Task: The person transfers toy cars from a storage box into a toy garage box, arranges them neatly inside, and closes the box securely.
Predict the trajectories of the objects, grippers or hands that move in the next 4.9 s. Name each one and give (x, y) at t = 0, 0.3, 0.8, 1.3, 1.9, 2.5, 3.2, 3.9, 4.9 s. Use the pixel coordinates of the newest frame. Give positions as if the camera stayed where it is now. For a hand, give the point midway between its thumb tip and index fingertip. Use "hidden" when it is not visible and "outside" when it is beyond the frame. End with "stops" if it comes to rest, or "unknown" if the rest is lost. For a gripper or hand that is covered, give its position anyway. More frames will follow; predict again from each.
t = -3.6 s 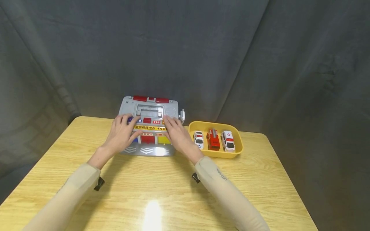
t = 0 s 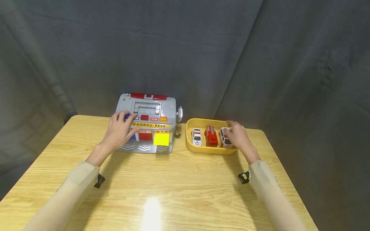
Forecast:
white toy ambulance: (225, 137) (225, 137) (225, 137) (224, 136) (224, 136) (224, 135) (225, 132) (225, 130) (205, 143)
right hand: (229, 125) (234, 130) (231, 137) (229, 141) (227, 140) (226, 140) (229, 137) (230, 134) (209, 147)

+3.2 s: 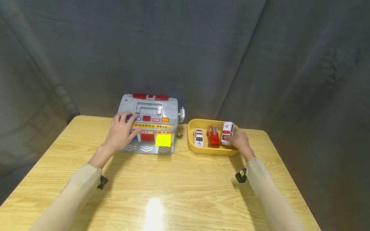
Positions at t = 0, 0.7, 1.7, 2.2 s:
white toy ambulance: (227, 133) (227, 131) (207, 144) (200, 147)
right hand: (232, 138) (232, 135) (212, 148) (205, 150)

